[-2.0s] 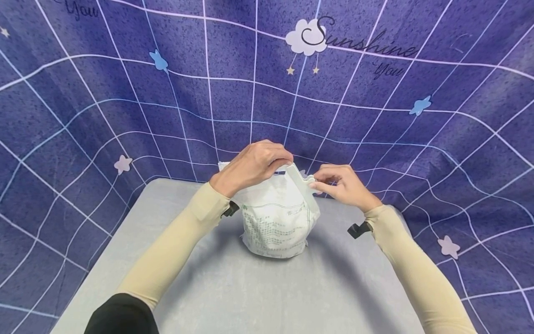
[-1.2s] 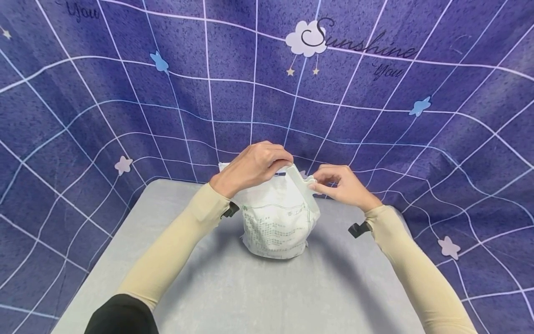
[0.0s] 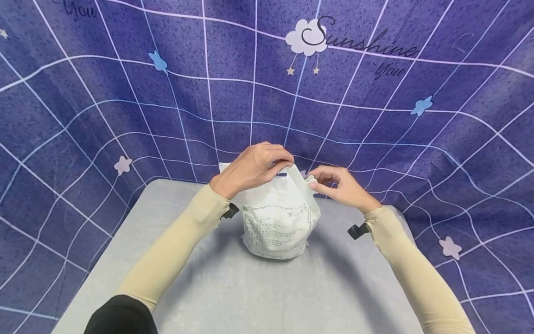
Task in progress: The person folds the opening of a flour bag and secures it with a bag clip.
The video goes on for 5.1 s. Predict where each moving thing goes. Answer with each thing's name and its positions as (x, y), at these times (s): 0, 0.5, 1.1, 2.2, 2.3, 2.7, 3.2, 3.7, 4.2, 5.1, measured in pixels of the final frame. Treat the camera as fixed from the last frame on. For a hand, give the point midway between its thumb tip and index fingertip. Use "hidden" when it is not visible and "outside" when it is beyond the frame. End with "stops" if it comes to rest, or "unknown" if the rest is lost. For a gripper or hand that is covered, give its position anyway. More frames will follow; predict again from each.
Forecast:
left hand: (286, 165) (286, 167) (284, 165) (212, 202) (216, 205) (231, 212) (245, 216) (247, 220) (251, 226) (256, 226)
right hand: (303, 183) (302, 186) (306, 187) (313, 211) (313, 211) (306, 214) (296, 218) (287, 229) (284, 235) (283, 237)

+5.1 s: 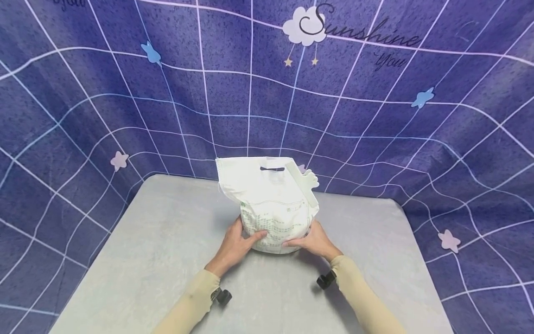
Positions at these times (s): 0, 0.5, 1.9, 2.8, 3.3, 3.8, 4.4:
white flour bag: (273, 207) (273, 206) (272, 209) (267, 217) (267, 219) (267, 219) (270, 216)
pale green bag clip: (305, 184) (305, 188) (294, 215) (271, 218) (271, 219) (271, 218) (278, 220)
right hand: (281, 232) (277, 235) (276, 243) (262, 254) (258, 258) (261, 257) (269, 244)

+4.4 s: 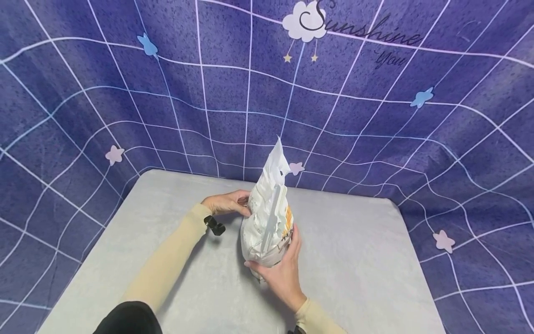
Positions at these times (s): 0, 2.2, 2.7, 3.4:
pale green bag clip: (275, 218) (304, 198) (304, 198) (303, 193)
left hand: (252, 209) (245, 218) (250, 226) (251, 228)

